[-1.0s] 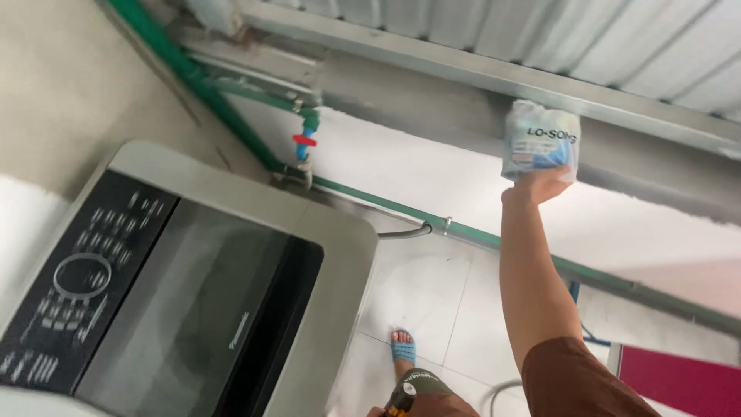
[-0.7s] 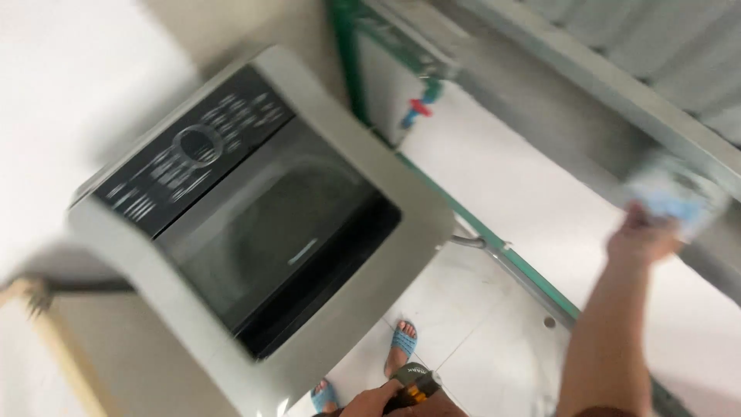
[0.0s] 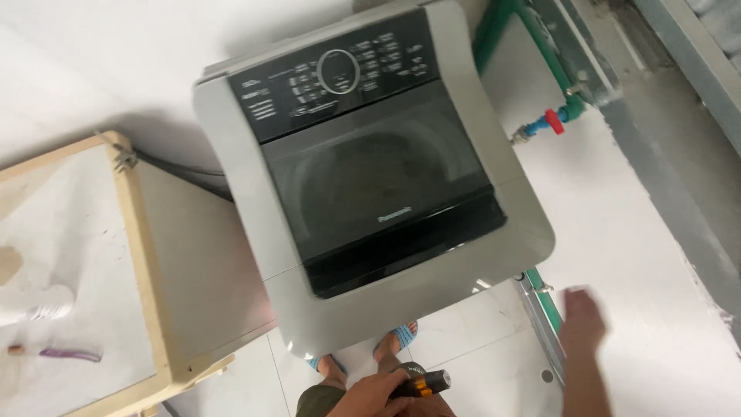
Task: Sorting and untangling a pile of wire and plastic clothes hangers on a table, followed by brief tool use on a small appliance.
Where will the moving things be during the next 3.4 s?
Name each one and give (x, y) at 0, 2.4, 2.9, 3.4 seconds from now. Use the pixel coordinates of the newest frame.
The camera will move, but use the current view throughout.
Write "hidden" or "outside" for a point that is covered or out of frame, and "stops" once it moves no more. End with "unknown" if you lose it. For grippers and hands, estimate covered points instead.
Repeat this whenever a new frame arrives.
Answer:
black and orange screwdriver: (419, 386) hidden hidden outside

